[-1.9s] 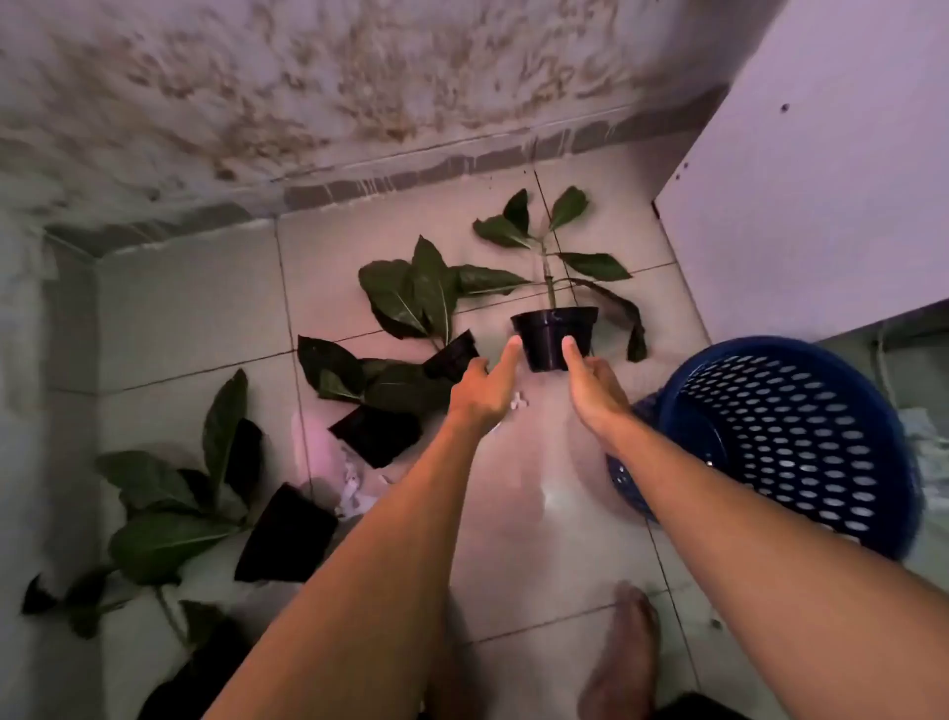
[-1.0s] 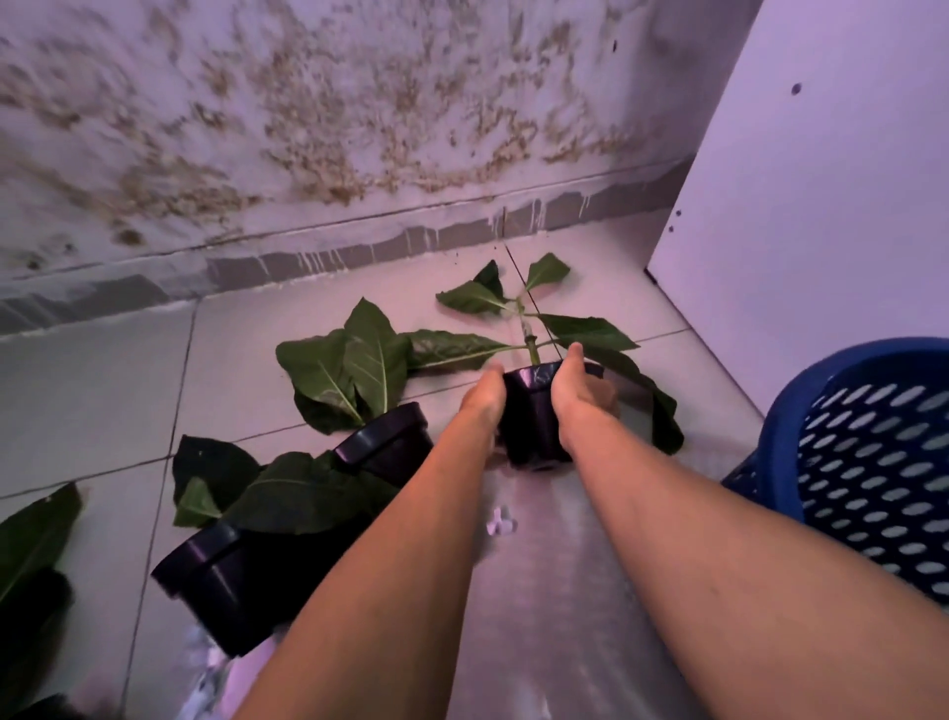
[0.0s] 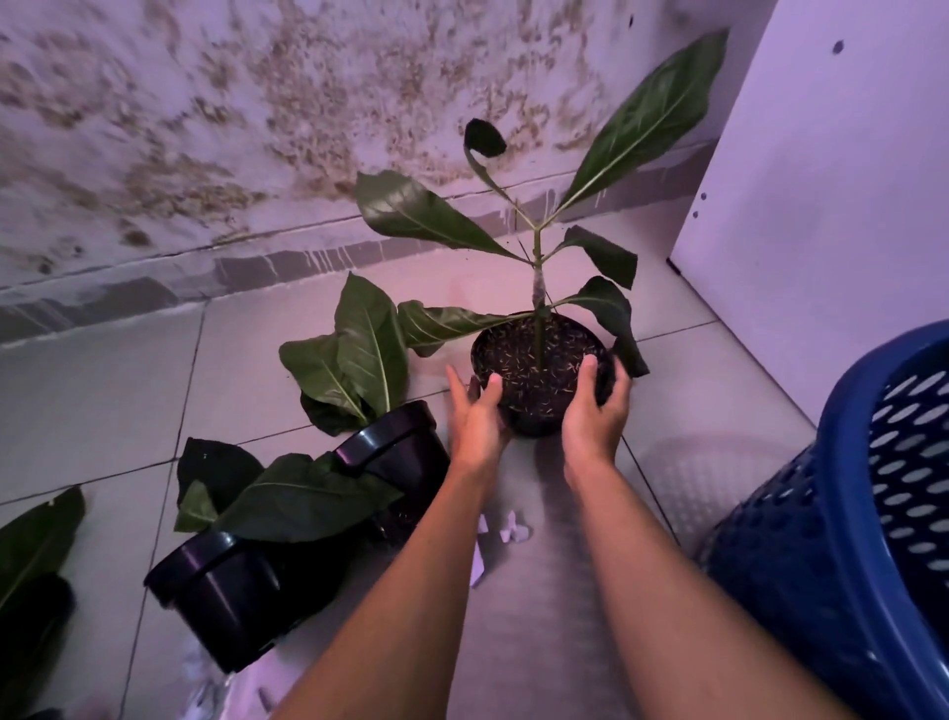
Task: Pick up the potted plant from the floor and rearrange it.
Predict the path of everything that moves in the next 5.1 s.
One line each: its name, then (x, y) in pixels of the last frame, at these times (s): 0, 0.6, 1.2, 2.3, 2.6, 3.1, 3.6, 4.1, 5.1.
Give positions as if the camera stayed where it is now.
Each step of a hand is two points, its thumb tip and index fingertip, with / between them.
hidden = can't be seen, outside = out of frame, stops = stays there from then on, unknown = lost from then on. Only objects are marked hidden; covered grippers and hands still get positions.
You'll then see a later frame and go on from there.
plant with large upright leaf in black pot: (396, 451) (396, 451) (396, 451) (406, 444) (381, 396) (399, 405) (393, 408) (403, 410) (399, 425)
left hand: (502, 380)/(451, 365) (493, 370)/(520, 369) (475, 345)/(491, 348) (370, 525)/(381, 508) (389, 482)/(376, 478) (355, 443)/(342, 439) (378, 464)/(361, 438) (381, 462)/(362, 445) (289, 574)/(317, 565)
right hand: (590, 358)/(607, 354) (545, 383)/(598, 402) (539, 403)/(532, 457) (395, 376)/(416, 389) (432, 350)/(421, 329) (438, 425)/(455, 390) (427, 430)/(444, 398) (434, 429)/(450, 403) (323, 535)/(336, 546)

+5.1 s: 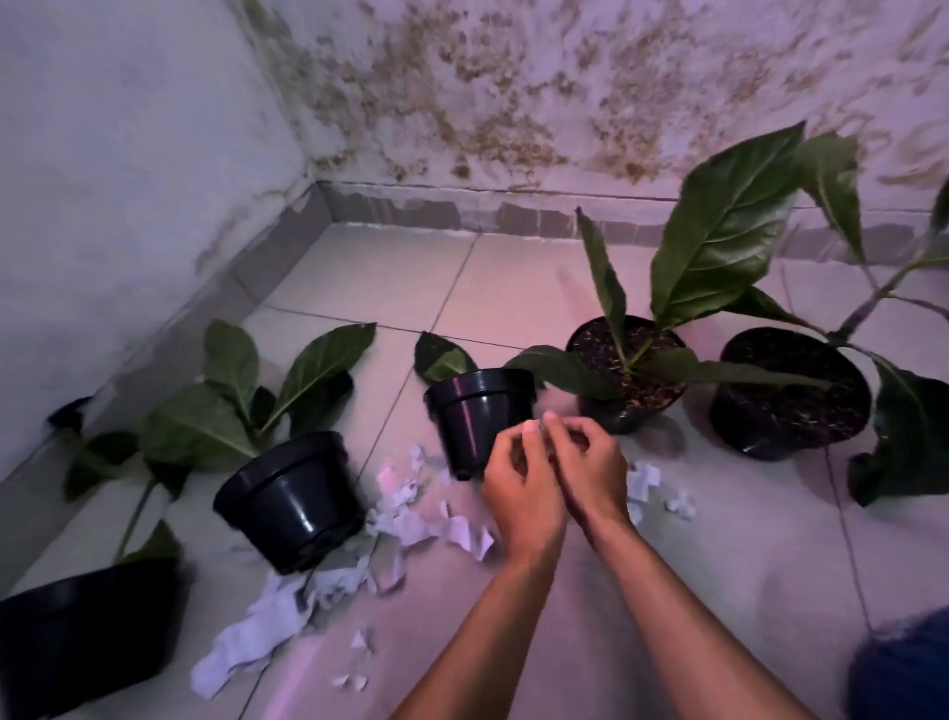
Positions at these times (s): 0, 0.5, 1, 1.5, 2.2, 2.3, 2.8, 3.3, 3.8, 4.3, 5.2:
tall long-stemmed plant in black pot: (790, 390) (790, 390) (790, 390) (790, 390) (790, 390) (790, 390) (790, 390) (790, 390) (790, 384) (768, 388) (768, 388)
plant with large upright leaf in black pot: (626, 368) (626, 368) (626, 368) (626, 368) (626, 368) (626, 368) (601, 368) stops
small leafy plant in black pot: (477, 416) (484, 418) (472, 402) (477, 401) (476, 392) stops
left hand: (528, 422)/(547, 427) (420, 366)/(445, 404) (426, 387)/(444, 379) (420, 395)/(425, 374) (427, 393)/(447, 391) (426, 400)/(442, 392) (427, 400)/(447, 394) (422, 406)/(434, 398) (418, 409)/(426, 403) (423, 410)/(428, 401) (419, 401)/(431, 400)
right hand: (548, 415)/(548, 430) (504, 355)/(528, 394) (476, 371)/(500, 395) (543, 476)/(539, 473) (620, 396)/(621, 428) (654, 391)/(676, 418) (622, 400)/(645, 390) (630, 401)/(654, 395) (803, 416)/(837, 439) (664, 400)/(676, 418) (639, 396)/(633, 417)

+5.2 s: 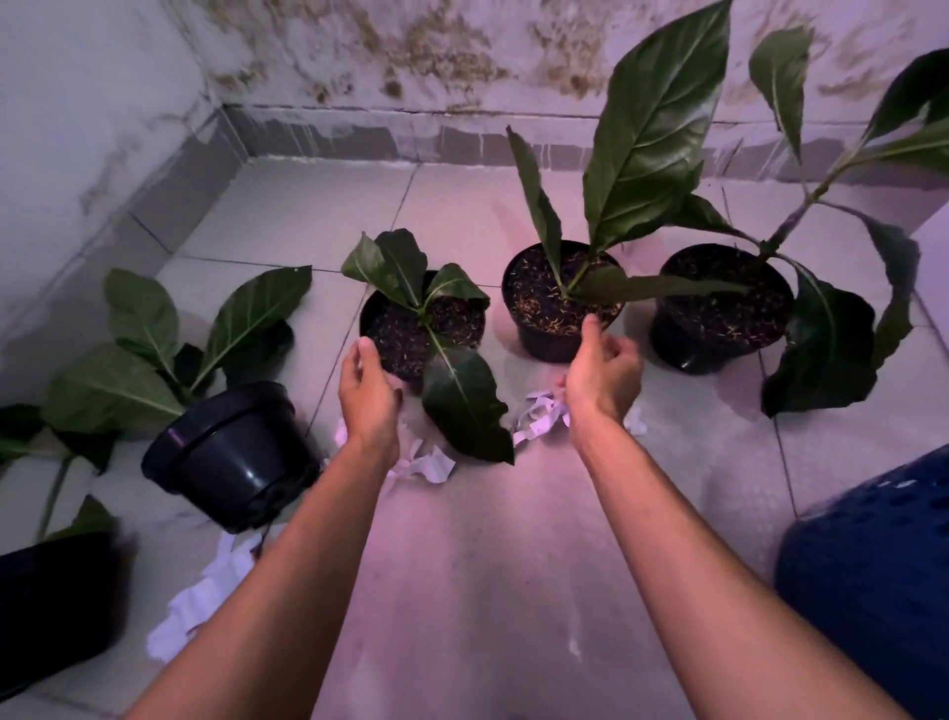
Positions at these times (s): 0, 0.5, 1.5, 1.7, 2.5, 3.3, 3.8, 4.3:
broad-leaved plant in black pot with string: (231, 453) (231, 453) (253, 411) (258, 393) (255, 389) (246, 400) stops
slender thin-stemmed plant in black pot: (56, 609) (56, 609) (56, 609) (56, 609) (56, 609) (56, 609) (31, 599) (23, 555)
left hand: (365, 341)/(378, 341) (184, 326)/(204, 328) (178, 473)/(182, 429) (204, 462)/(195, 410) (219, 452)/(195, 412) outside outside outside
right hand: (592, 318)/(586, 341) (257, 312)/(294, 371) (272, 411)/(263, 383) (289, 404)/(277, 367) (281, 406)/(308, 354) (67, 532)/(108, 533) outside/(50, 574) (45, 525)/(30, 506)

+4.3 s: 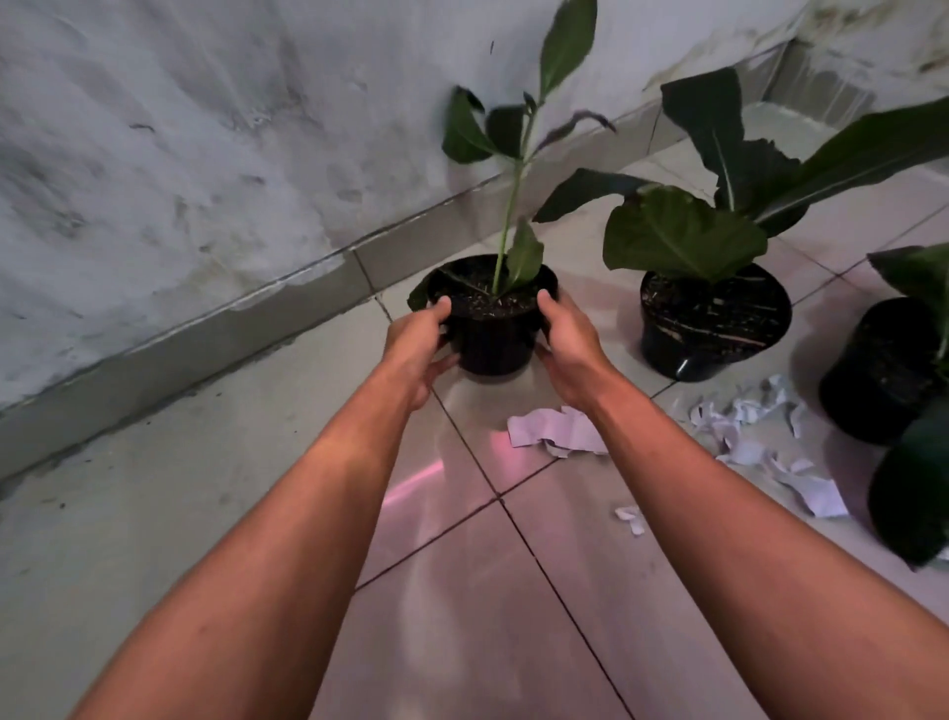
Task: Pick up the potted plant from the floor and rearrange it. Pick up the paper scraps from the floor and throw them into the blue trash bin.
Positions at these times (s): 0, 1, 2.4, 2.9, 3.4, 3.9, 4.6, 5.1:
slender thin-stemmed plant in black pot: (492, 309) (503, 319) stops
white paper scraps: (730, 438) (730, 438) (730, 438) (624, 436) (756, 449) (763, 538) (794, 567) (798, 558)
left hand: (449, 303)/(455, 306) (459, 341)/(446, 325) (472, 358)/(463, 349) (614, 450)/(562, 398) (740, 498)/(687, 396) (720, 577)/(704, 452) (733, 571)/(699, 462) (796, 553)/(795, 503)
right hand: (538, 302)/(527, 282) (550, 324)/(562, 296) (593, 315)/(579, 308) (602, 415)/(590, 389) (746, 411)/(750, 390) (761, 503)/(765, 459) (821, 654)/(873, 555) (741, 550)/(813, 504)

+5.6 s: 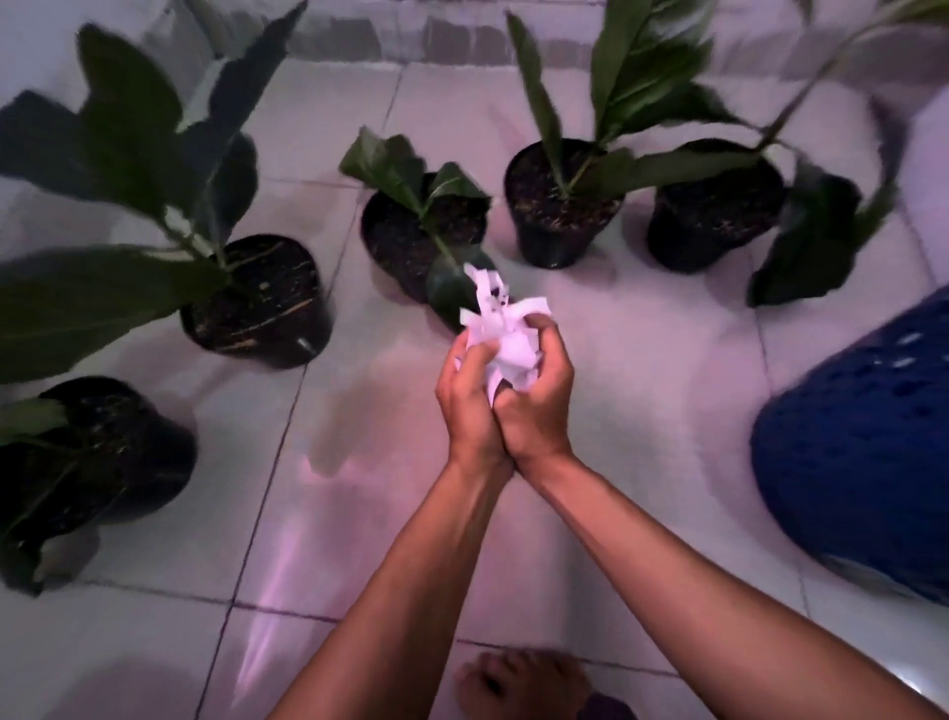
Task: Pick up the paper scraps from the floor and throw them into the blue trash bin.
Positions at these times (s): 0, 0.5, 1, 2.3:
white paper scraps: (503, 333) outside outside hidden
left hand: (502, 343)/(503, 318) outside outside (507, 399)/(514, 391)
right hand: (491, 371)/(509, 329) outside outside (528, 403)/(511, 396)

